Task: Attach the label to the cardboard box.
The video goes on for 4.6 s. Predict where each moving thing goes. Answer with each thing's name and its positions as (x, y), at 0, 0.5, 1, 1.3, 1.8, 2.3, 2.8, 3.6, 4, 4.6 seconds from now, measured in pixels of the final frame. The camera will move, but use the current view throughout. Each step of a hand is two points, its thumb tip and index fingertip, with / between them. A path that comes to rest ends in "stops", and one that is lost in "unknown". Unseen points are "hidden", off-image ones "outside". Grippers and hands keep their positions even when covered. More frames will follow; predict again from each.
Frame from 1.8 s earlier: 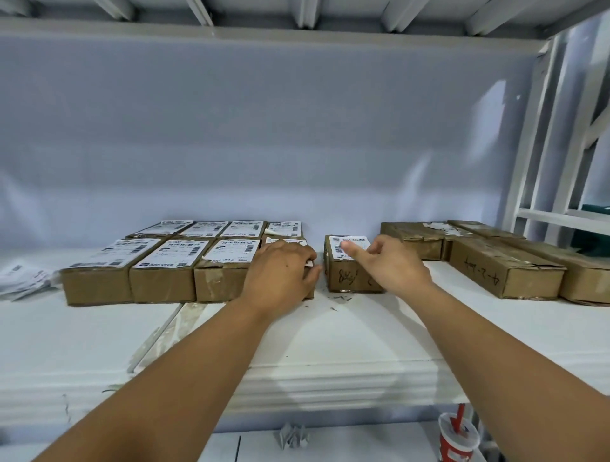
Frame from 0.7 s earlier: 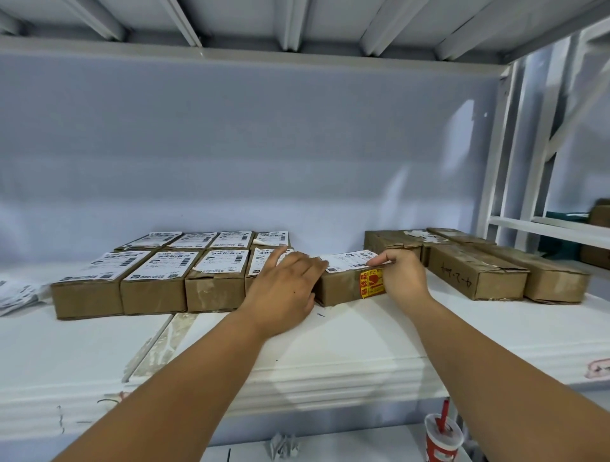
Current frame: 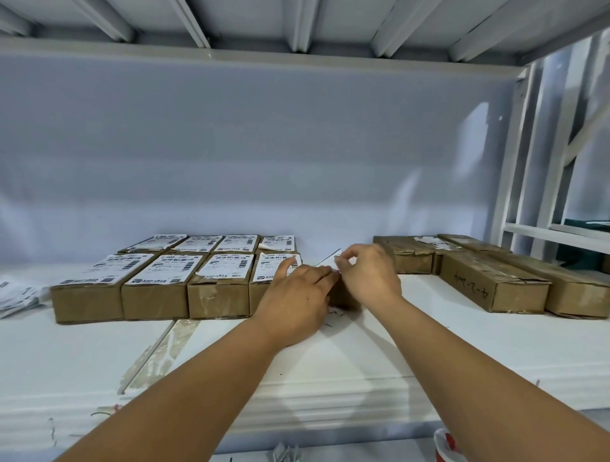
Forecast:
small cardboard box with white label and yellow sticker: (337, 276) (323, 260) (313, 255) (313, 255) (317, 248) stops
plain brown cardboard box: (404, 254) (404, 254) (404, 254) (404, 254) (404, 254) (390, 252) (392, 266) (348, 298) (336, 299) (349, 298)
left hand: (326, 291)/(338, 267) (282, 239)/(291, 244) (295, 254)/(286, 257) (294, 254)/(289, 250) (297, 221)/(289, 221) (339, 253)/(339, 254) (371, 277)/(380, 272) (323, 315)/(329, 282) (313, 314)/(321, 273) outside/(21, 308)
right hand: (347, 255)/(342, 257) (333, 262)/(322, 252) (332, 267)/(316, 241) (328, 269)/(317, 240) (341, 259)/(338, 237) (385, 264)/(397, 244) (377, 263)/(391, 252) (356, 322)/(351, 282) (358, 297)/(350, 251) (39, 331)/(17, 323)

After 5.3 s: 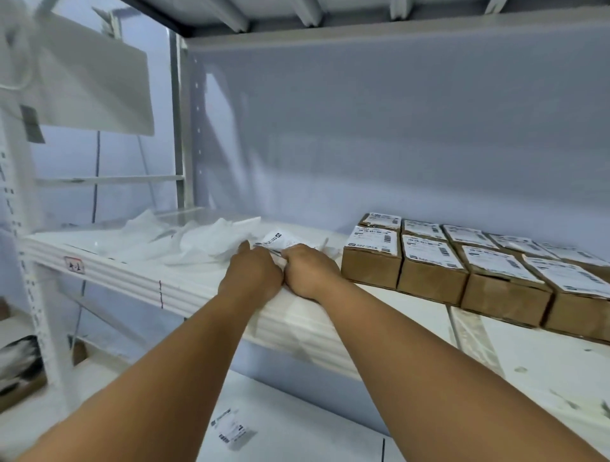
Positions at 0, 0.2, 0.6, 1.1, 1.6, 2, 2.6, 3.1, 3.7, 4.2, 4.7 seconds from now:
white shipping label: (284, 242) (280, 249) (301, 206) (342, 216) (531, 254) (542, 279) (552, 270) (560, 269) (605, 279) outside outside
left hand: (270, 265)/(269, 266) (267, 264)/(262, 253) (274, 255)/(281, 253) (309, 211)/(317, 210) (477, 259)/(486, 250) (484, 279)/(497, 266) (545, 315)/(570, 283) (581, 312)/(570, 302) (580, 308)/(573, 296) (580, 303)/(576, 295) (570, 307)/(582, 309)
right hand: (288, 270)/(281, 262) (301, 246)/(286, 236) (322, 222)/(318, 202) (389, 242)/(365, 236) (592, 269)/(607, 239) (605, 291)/(600, 291) (593, 303)/(587, 295) (582, 303)/(590, 305) (584, 300)/(599, 310) (578, 304)/(599, 311) (572, 313)/(594, 318)

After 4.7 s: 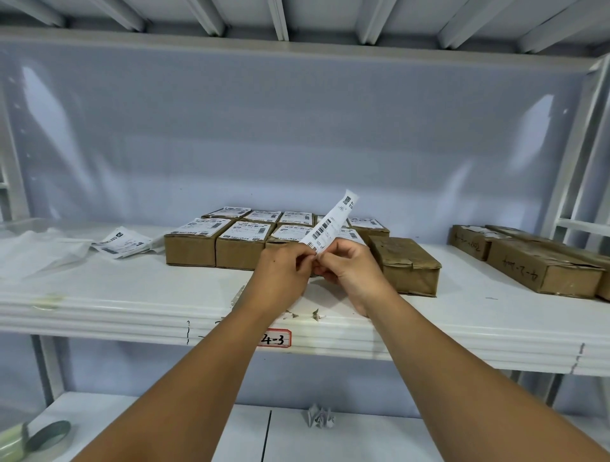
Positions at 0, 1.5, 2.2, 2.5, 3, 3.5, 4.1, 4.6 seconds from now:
white shipping label: (330, 223) (320, 228) (323, 229) (320, 229) (318, 229) (323, 229) (331, 223) (327, 221)
left hand: (310, 254)/(319, 254) (305, 255)/(309, 257) (304, 248)/(302, 253) (306, 251)/(305, 255) (295, 254)/(301, 258) (296, 251)/(300, 253) (311, 247)/(311, 245) (305, 249)/(304, 252)

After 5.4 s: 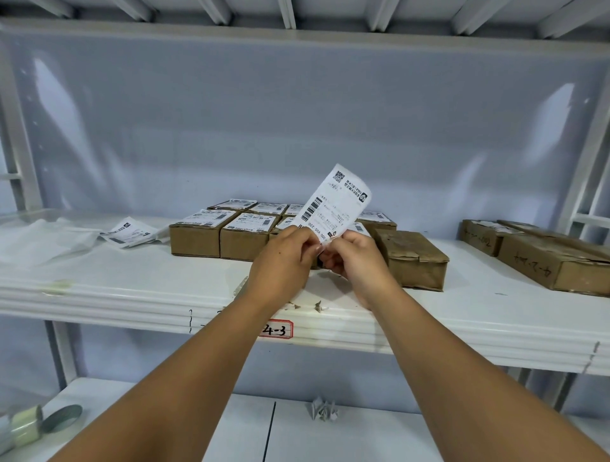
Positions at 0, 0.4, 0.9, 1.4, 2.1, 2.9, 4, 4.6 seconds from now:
white shipping label: (333, 205) (326, 208) (326, 207) (325, 206) (318, 203) (331, 209) (322, 211) (327, 226)
left hand: (317, 243)/(315, 244) (312, 243)/(309, 247) (305, 244)/(303, 245) (299, 246)/(302, 245) (302, 249)/(303, 236) (317, 250)/(314, 254) (312, 251)/(313, 251) (310, 244)/(308, 254)
right hand: (326, 246)/(318, 244) (316, 242)/(320, 254) (314, 246)/(312, 251) (310, 243)/(308, 254) (316, 246)/(311, 257) (321, 240)/(315, 250) (314, 242)/(304, 258) (315, 245)/(314, 264)

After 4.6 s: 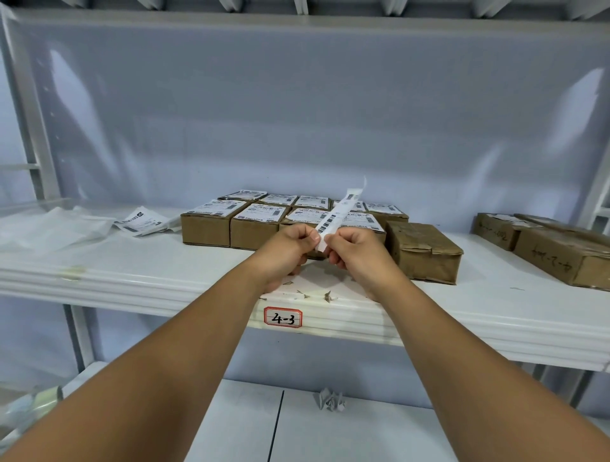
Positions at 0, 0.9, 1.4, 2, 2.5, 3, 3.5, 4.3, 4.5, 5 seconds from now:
white shipping label: (337, 216) (340, 222) (338, 224) (324, 228) (329, 220) (330, 223) (329, 227) (325, 210) (321, 215) (309, 215)
left hand: (320, 234)/(318, 244) (319, 230)/(324, 241) (310, 225)/(315, 240) (305, 223)/(311, 228) (326, 233)/(324, 239) (316, 236)/(304, 243) (316, 229)/(308, 237) (313, 222)/(316, 235) (316, 226)/(312, 249) (309, 220)/(317, 238)
right hand: (325, 236)/(324, 254) (316, 242)/(315, 258) (320, 242)/(323, 262) (330, 241)/(342, 255) (325, 239)/(332, 253) (313, 237)/(320, 258) (323, 242)/(339, 259) (310, 231)/(321, 263) (314, 238)/(317, 268) (320, 243)/(333, 262)

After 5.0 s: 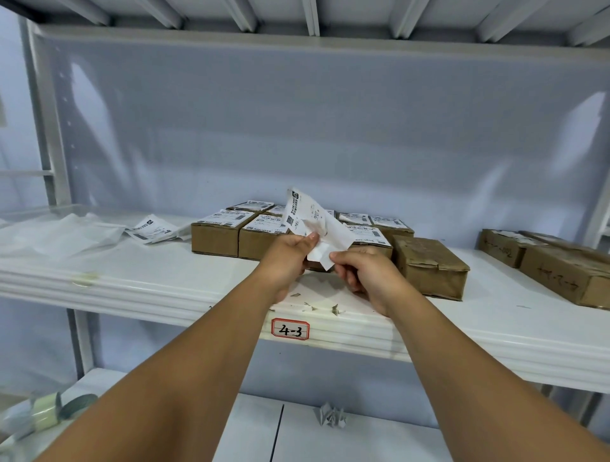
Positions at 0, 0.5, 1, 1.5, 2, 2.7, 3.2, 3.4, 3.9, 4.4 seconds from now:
white shipping label: (317, 228) (329, 239) (335, 246) (338, 248) (325, 254) (311, 255) (308, 253) (306, 252) (304, 250) (299, 246)
left hand: (317, 233)/(325, 251) (321, 242)/(329, 254) (318, 242)/(326, 248) (319, 240)/(325, 247) (300, 248)/(302, 253) (268, 248)/(270, 249) (252, 246)/(256, 244) (248, 245)/(253, 243) (239, 242)/(243, 236) (224, 234)/(224, 229)
right hand: (328, 255)/(341, 275) (337, 235)/(335, 246) (347, 238)/(340, 250) (355, 237)/(346, 253) (350, 241)/(340, 253) (343, 243)/(337, 260) (349, 244)/(346, 252) (349, 244)/(344, 251) (348, 245)/(344, 248) (351, 246)/(347, 246)

